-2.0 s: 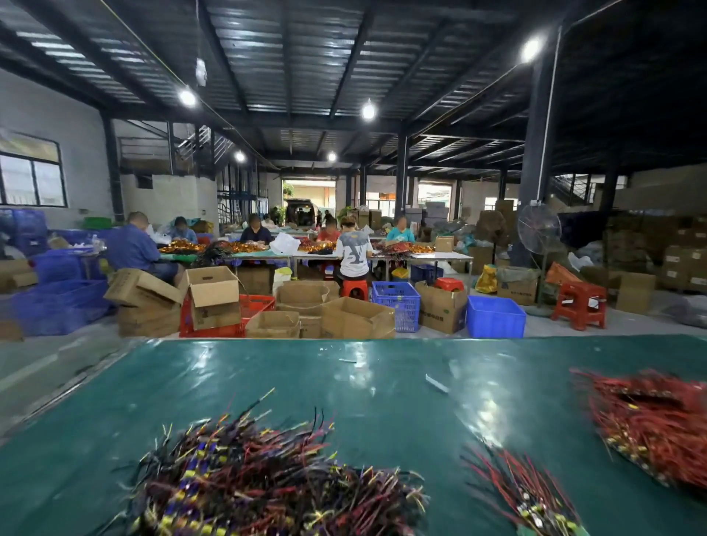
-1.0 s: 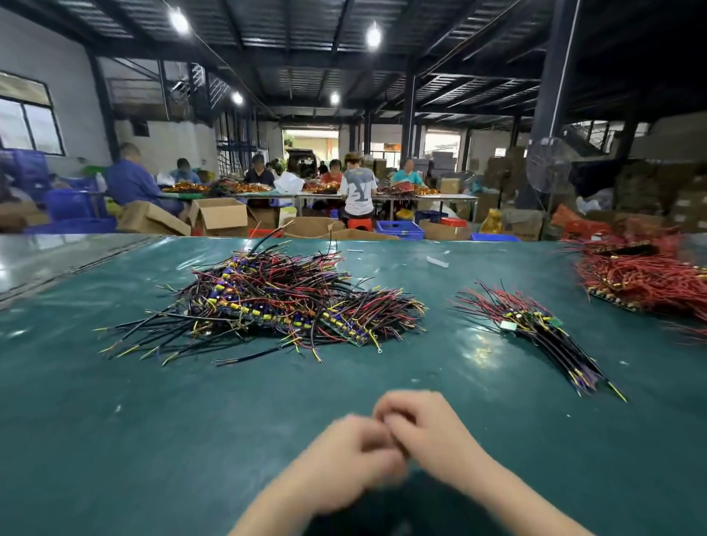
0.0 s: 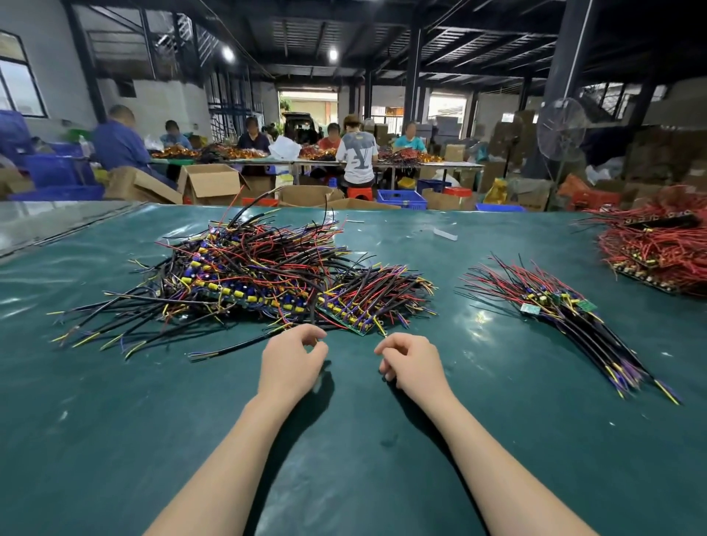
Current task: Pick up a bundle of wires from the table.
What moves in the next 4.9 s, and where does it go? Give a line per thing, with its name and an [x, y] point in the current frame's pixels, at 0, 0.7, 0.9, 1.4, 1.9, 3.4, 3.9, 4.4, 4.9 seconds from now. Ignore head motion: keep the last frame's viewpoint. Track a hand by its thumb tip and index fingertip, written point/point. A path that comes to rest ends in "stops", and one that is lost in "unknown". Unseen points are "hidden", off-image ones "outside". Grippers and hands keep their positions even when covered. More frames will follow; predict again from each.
left hand: [318, 338]/[326, 333] [349, 324]/[326, 317] [348, 321]/[345, 325] [315, 311]/[317, 301] [336, 320]/[343, 321] [362, 326]/[372, 327] [367, 331]/[375, 332] [365, 327]/[368, 329] [369, 329]/[377, 332]
right hand: [392, 357]/[375, 358] [374, 359]/[376, 336] [397, 333]/[403, 330] [384, 326]/[380, 322] [399, 323]/[385, 326] [383, 333]/[373, 332] [385, 335]/[372, 333] [385, 332]/[372, 335] [374, 333]/[368, 335]

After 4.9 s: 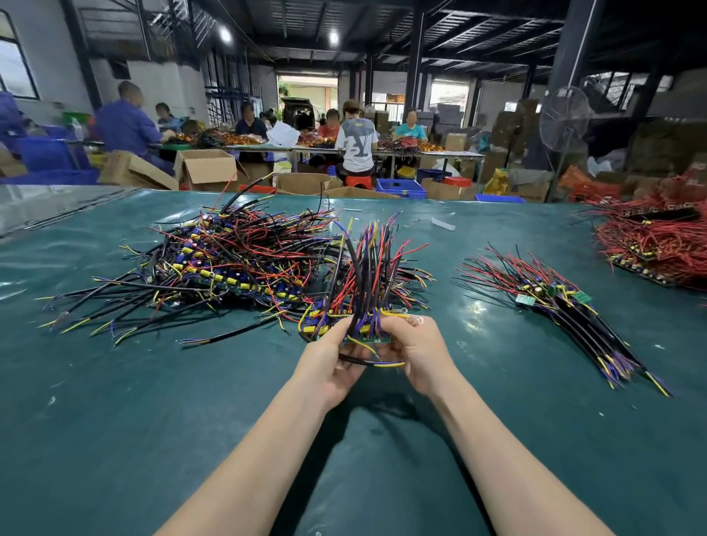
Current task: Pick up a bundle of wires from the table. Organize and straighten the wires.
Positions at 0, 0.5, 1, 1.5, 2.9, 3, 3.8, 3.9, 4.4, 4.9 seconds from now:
circuit board strip with bundle of wires: [356, 301] [351, 298] [290, 293] [280, 310] stops
small circuit module with black cable and thin wires: hidden hidden [461, 301] [371, 340] [389, 310] [381, 315] [390, 359] [388, 359] [382, 337] [370, 352]
small circuit module with black cable and thin wires: hidden hidden [457, 307] [360, 343] [347, 365] [347, 365] hidden hidden hidden hidden
left hand: [362, 318]/[371, 321] [344, 311]/[362, 315] [300, 303]/[300, 313] [370, 330]/[371, 339] [312, 304]/[331, 307] [333, 303]/[351, 312] [400, 334]/[390, 348] [397, 342]/[384, 357] [389, 363]/[384, 339] [373, 332]/[371, 344]
right hand: [368, 323]/[361, 324] [368, 324]/[354, 320] [445, 305]/[443, 305] [368, 327]/[373, 348] [387, 312]/[397, 302] [378, 322]/[386, 308] [386, 352]/[391, 346] [389, 346]/[390, 339] [381, 317]/[386, 318] [365, 338]/[369, 332]

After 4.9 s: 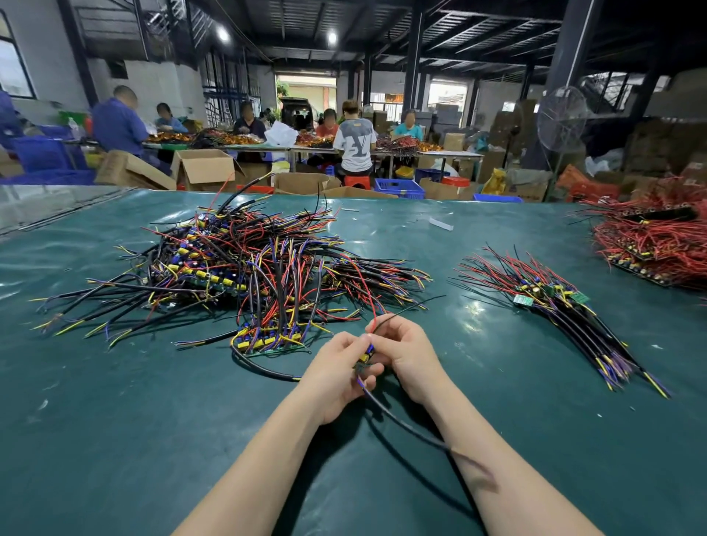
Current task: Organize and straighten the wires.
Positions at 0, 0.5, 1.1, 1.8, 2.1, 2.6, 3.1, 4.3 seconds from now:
small circuit module with black cable and thin wires: [367, 354] [374, 362] [369, 355] [383, 367] [373, 359] [367, 353] [368, 375] [353, 352]
left hand: [370, 333]/[368, 345] [371, 355]/[373, 355] [371, 337]/[379, 346] [394, 357]/[403, 362] [380, 342]/[392, 342] [378, 332]/[384, 337] [397, 359]/[401, 361] [366, 326]/[366, 327]
right hand: [362, 339]/[366, 334] [400, 314]/[409, 313] [362, 320]/[360, 335] [436, 301]/[438, 300] [459, 291]/[442, 294] [373, 320]/[371, 319] [447, 305]/[439, 309] [357, 319]/[355, 324]

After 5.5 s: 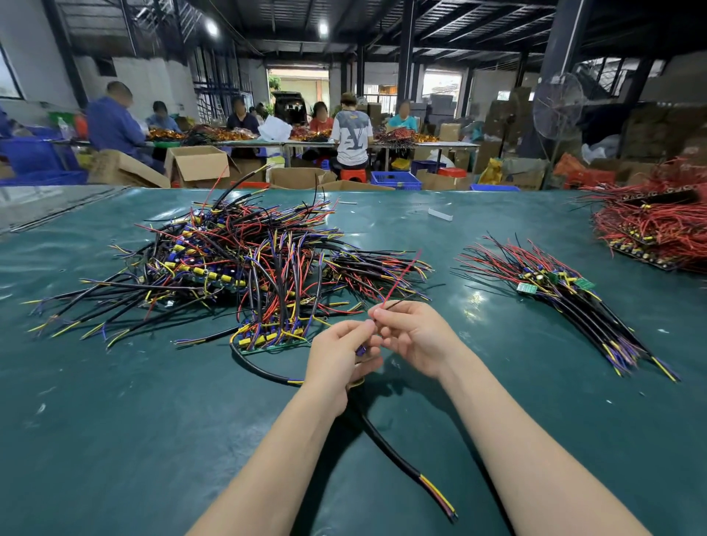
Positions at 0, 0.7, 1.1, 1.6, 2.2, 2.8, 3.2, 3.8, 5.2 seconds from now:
small circuit module with black cable and thin wires: [360, 353] [367, 352] [369, 364] [378, 370] [367, 350] [377, 370] [370, 371] [305, 322] [314, 319]
left hand: [374, 321]/[378, 328] [378, 324]/[383, 327] [384, 344]/[394, 341] [395, 354]/[402, 364] [375, 329]/[378, 330] [391, 356]/[388, 363] [384, 340]/[392, 345] [285, 291]/[283, 292] [314, 295]/[313, 306]
right hand: [368, 314]/[367, 315] [389, 295]/[388, 292] [416, 284]/[420, 284] [425, 295]/[428, 293] [368, 318]/[364, 324] [422, 289]/[426, 296] [420, 272]/[401, 289] [317, 339]/[330, 347] [343, 327]/[342, 325]

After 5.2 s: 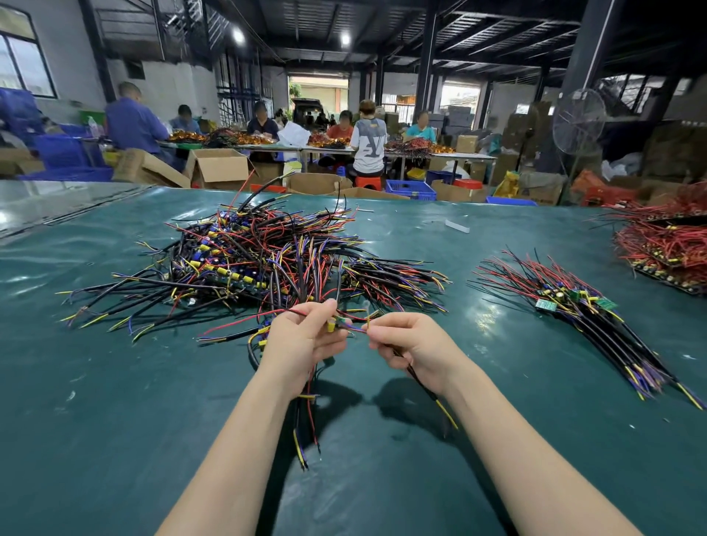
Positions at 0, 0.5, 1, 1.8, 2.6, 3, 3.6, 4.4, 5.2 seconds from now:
small circuit module with black cable and thin wires: [336, 324] [350, 330] [330, 322] [304, 310] [284, 316] [270, 315] [314, 301] [341, 317] [343, 310]
left hand: [336, 300]/[336, 311] [355, 297]/[353, 314] [339, 311]/[336, 310] [320, 303]/[307, 295] [296, 305]/[283, 302] [285, 302]/[269, 301] [330, 296]/[312, 291] [357, 331]/[343, 305] [357, 318]/[356, 305]
right hand: [363, 333]/[363, 332] [372, 341]/[387, 338] [369, 328]/[361, 339] [348, 374]/[352, 391] [381, 363]/[376, 374] [387, 352]/[395, 371] [420, 330]/[429, 359] [381, 344]/[371, 347] [379, 333]/[372, 326]

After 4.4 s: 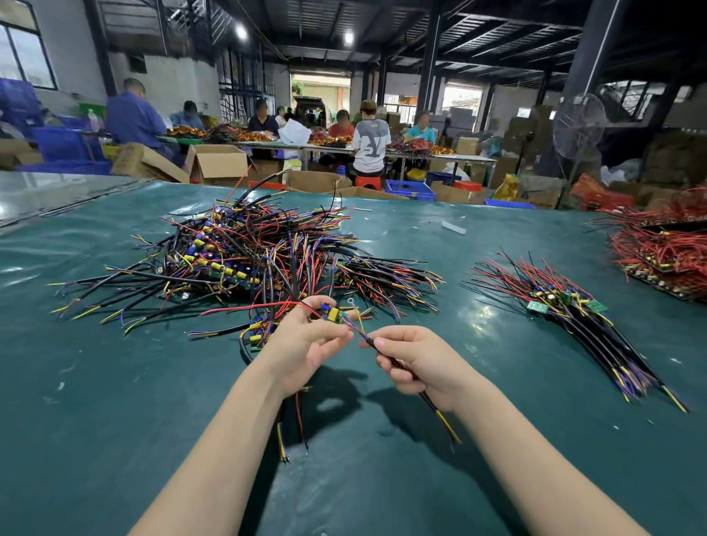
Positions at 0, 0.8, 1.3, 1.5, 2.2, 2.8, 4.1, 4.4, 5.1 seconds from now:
small circuit module with black cable and thin wires: [331, 314] [333, 307] [335, 303] [333, 303] [359, 294] [327, 285] [343, 312] [387, 344] [399, 341]
left hand: [347, 328]/[334, 302] [347, 315]/[346, 302] [345, 310]/[333, 315] [346, 305]/[333, 316] [363, 313]/[365, 317] [335, 297]/[345, 295] [345, 324]/[351, 330] [381, 355]/[389, 367] [378, 349]/[383, 368]
right hand: [370, 341]/[359, 344] [369, 330]/[361, 323] [364, 345]/[349, 330] [364, 344]/[351, 330] [365, 343]/[363, 341] [357, 341]/[347, 349] [367, 325]/[371, 308] [387, 328]/[384, 336] [405, 323]/[398, 332]

